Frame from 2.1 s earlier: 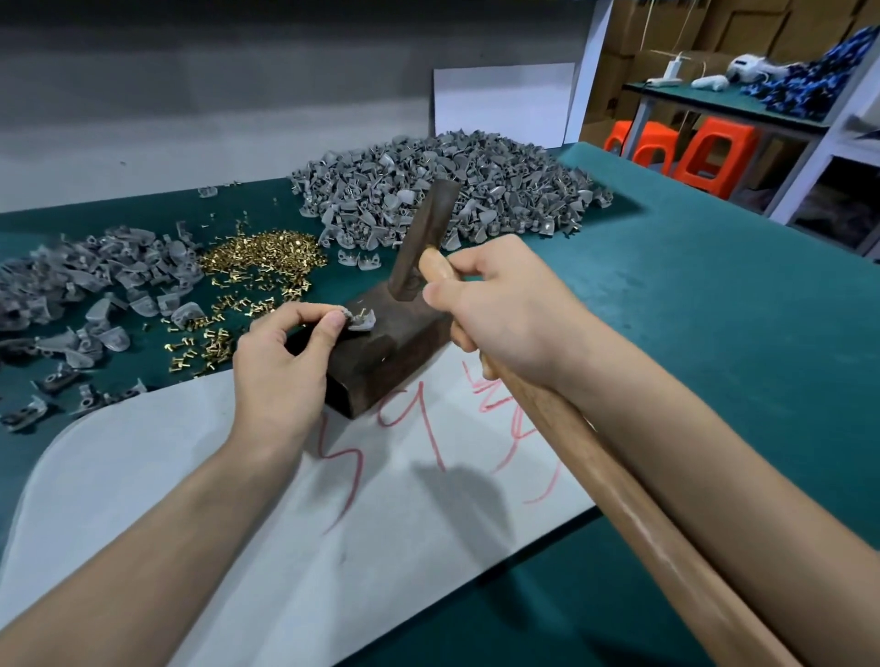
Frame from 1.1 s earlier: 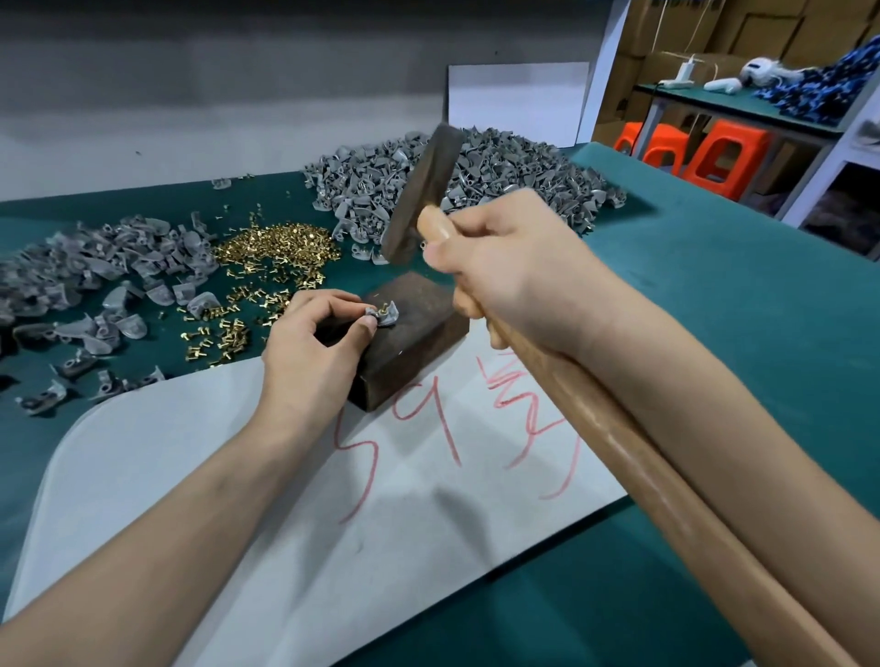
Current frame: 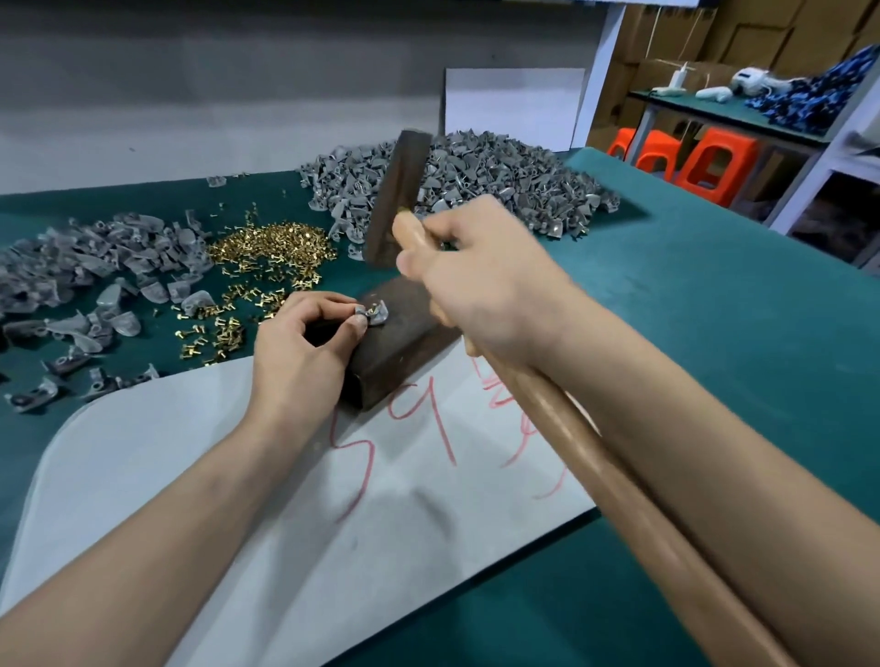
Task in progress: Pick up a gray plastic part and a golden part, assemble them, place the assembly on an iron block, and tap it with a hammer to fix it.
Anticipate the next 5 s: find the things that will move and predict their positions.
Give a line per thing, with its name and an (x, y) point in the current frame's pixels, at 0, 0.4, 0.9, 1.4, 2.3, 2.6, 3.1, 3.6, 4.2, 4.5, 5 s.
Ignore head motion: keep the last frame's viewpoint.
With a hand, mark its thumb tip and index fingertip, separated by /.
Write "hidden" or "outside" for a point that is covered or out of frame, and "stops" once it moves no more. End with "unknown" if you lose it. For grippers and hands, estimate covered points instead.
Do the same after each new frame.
wooden-handled hammer: (529, 385) (521, 382) (522, 384) (520, 395) (522, 395) (540, 373) (519, 387) (524, 401) (529, 410) stops
gray plastic part: hidden hidden hidden hidden hidden hidden hidden (324, 270) (389, 321) stops
left hand: (358, 317)/(363, 315) (360, 319)/(364, 318) (358, 320)/(362, 318) (363, 312)/(372, 323) (365, 319)/(374, 325) (320, 159)/(321, 191) (109, 296)/(136, 285) (314, 254)/(314, 251) (243, 317)/(271, 290) (224, 327)/(251, 318) (225, 326)/(238, 327)
right hand: (402, 252)/(425, 289) (389, 259)/(415, 292) (399, 256)/(423, 290) (449, 289)/(417, 296) (452, 292)/(428, 303) (483, 273)/(486, 300) (489, 282)/(487, 299) (509, 309)/(509, 328) (511, 311)/(513, 321) (512, 308)/(509, 316) (514, 302)/(509, 304)

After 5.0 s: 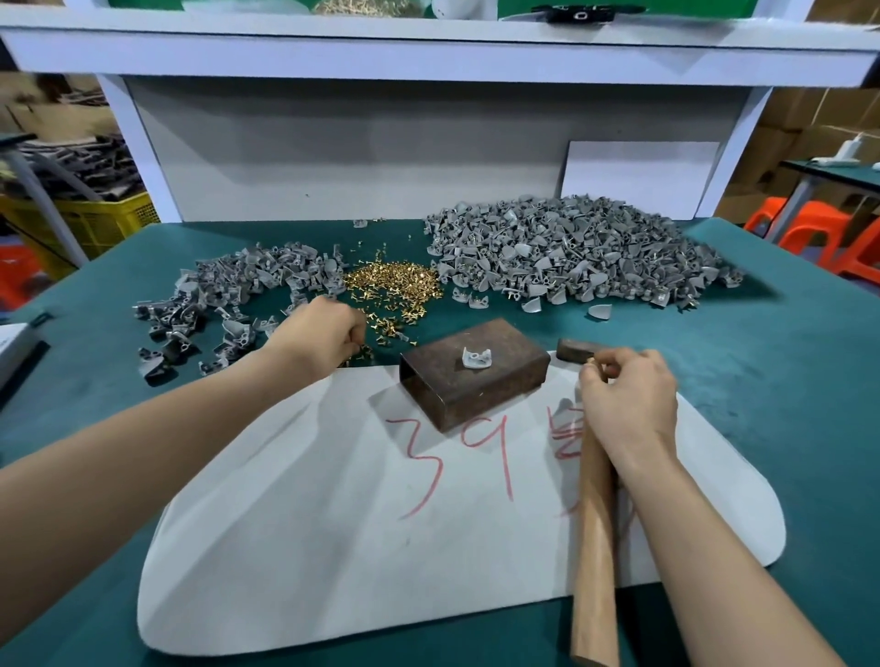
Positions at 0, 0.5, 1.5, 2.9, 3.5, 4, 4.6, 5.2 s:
small golden rivet: hidden hidden (515, 337) hidden (476, 365) stops
left hand: (346, 339)/(355, 341) (336, 340)/(353, 337) (506, 333)/(533, 287) (472, 362)/(464, 350) (469, 376)/(475, 357) (467, 374)/(474, 349) (469, 378)/(474, 352) (467, 376)/(467, 366)
right hand: (598, 361)/(594, 362) (598, 356)/(599, 334) (523, 338)/(522, 337) (482, 361)/(478, 357) (480, 364)/(476, 364) (476, 369)/(473, 373) (481, 368)/(481, 372) (475, 368)/(472, 369)

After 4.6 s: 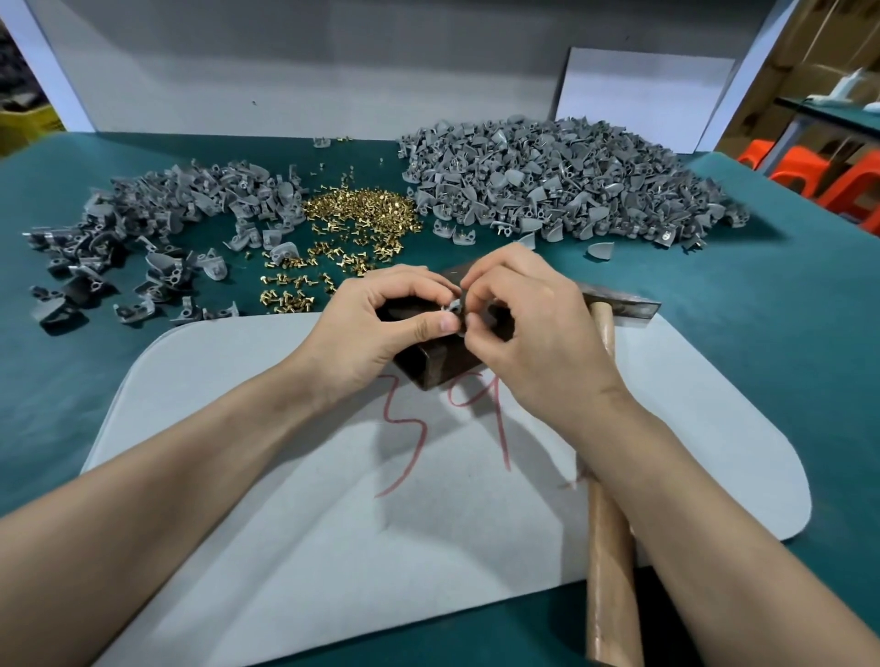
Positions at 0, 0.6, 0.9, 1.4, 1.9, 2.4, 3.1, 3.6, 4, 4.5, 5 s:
left hand: (459, 326)/(465, 294) (457, 324)/(456, 311) (456, 312)/(457, 301) (466, 315)/(463, 276) (470, 328)/(474, 286) stops

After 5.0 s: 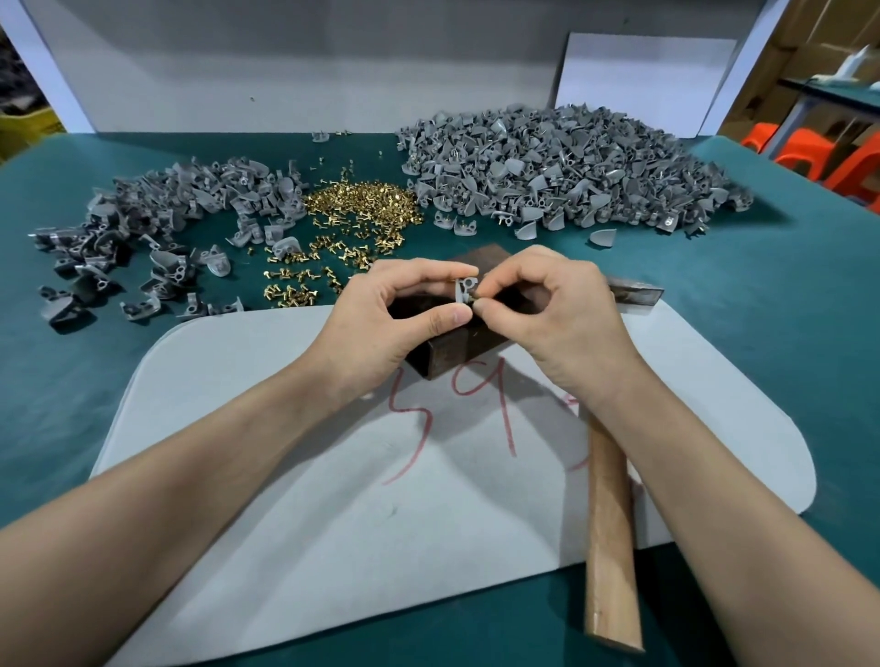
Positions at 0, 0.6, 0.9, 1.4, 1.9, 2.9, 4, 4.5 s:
wooden-handled hammer: (606, 411) (606, 412) (648, 411) (663, 348) (658, 365) (651, 370) (633, 372) (640, 389)
small golden rivet: (473, 298) (453, 293) stops
left hand: (475, 313)/(480, 269) (447, 300)/(455, 278) (449, 297)/(458, 291) (445, 297)/(444, 291) (443, 298)/(441, 299) stops
right hand: (473, 304)/(472, 296) (559, 295)/(607, 313) (588, 324)/(615, 337) (520, 208)/(536, 250) (507, 211)/(526, 257) (503, 186)/(529, 246) (489, 195)/(516, 230) (494, 205)/(513, 253)

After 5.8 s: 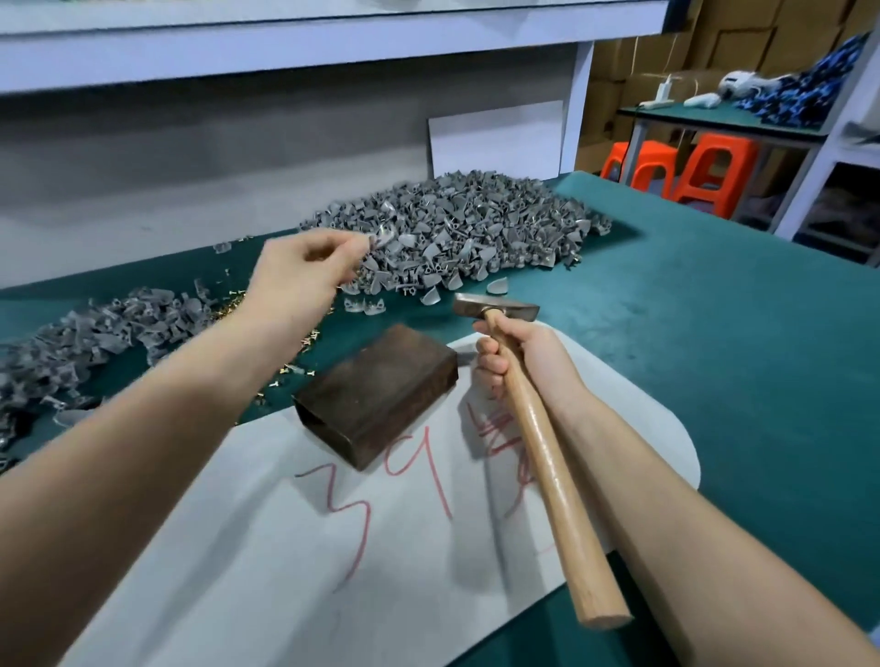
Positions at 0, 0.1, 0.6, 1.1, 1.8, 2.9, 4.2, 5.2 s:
wooden-handled hammer: (529, 413) (526, 412) (495, 421) (461, 446) (460, 455) (448, 492) stops
gray plastic part: hidden hidden hidden hidden (384, 379) hidden (394, 375) (399, 352)
small golden rivet: hidden hidden hidden hidden hidden (410, 342) hidden (406, 360)
left hand: (369, 242)/(373, 242) (358, 228)/(333, 212) (171, 361)/(178, 360) (172, 347)/(164, 357) (313, 337)/(310, 340) (398, 332)/(403, 344) (372, 373)/(391, 368) (395, 361)/(390, 340)
right hand: (484, 316)/(480, 327) (485, 320)/(484, 332) (479, 342)/(472, 348) (507, 343)/(518, 374) (496, 333)/(494, 345) (412, 342)/(407, 319) (413, 354)/(406, 353) (407, 355)/(406, 356)

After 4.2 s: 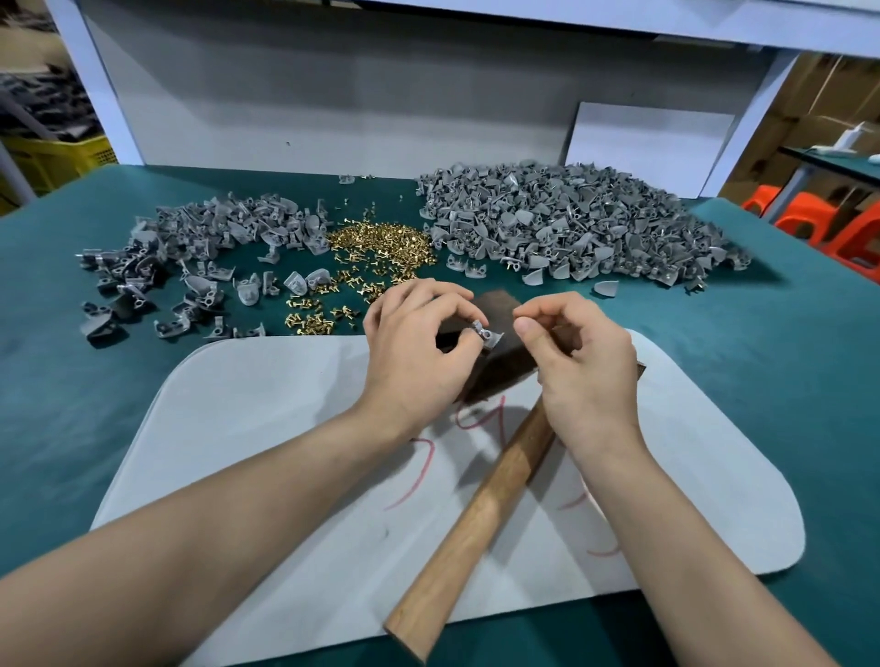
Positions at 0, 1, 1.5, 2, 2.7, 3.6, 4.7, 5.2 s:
gray plastic part: (487, 336) (505, 312) (504, 313) (502, 312) (505, 320) (508, 318) (497, 313) (499, 313)
left hand: (473, 324)/(491, 326) (503, 317)/(508, 294) (504, 318)/(512, 289) (505, 315)/(503, 293) (507, 323)/(507, 311) (501, 316)/(512, 286) (506, 324)/(502, 300) (512, 328)/(500, 294)

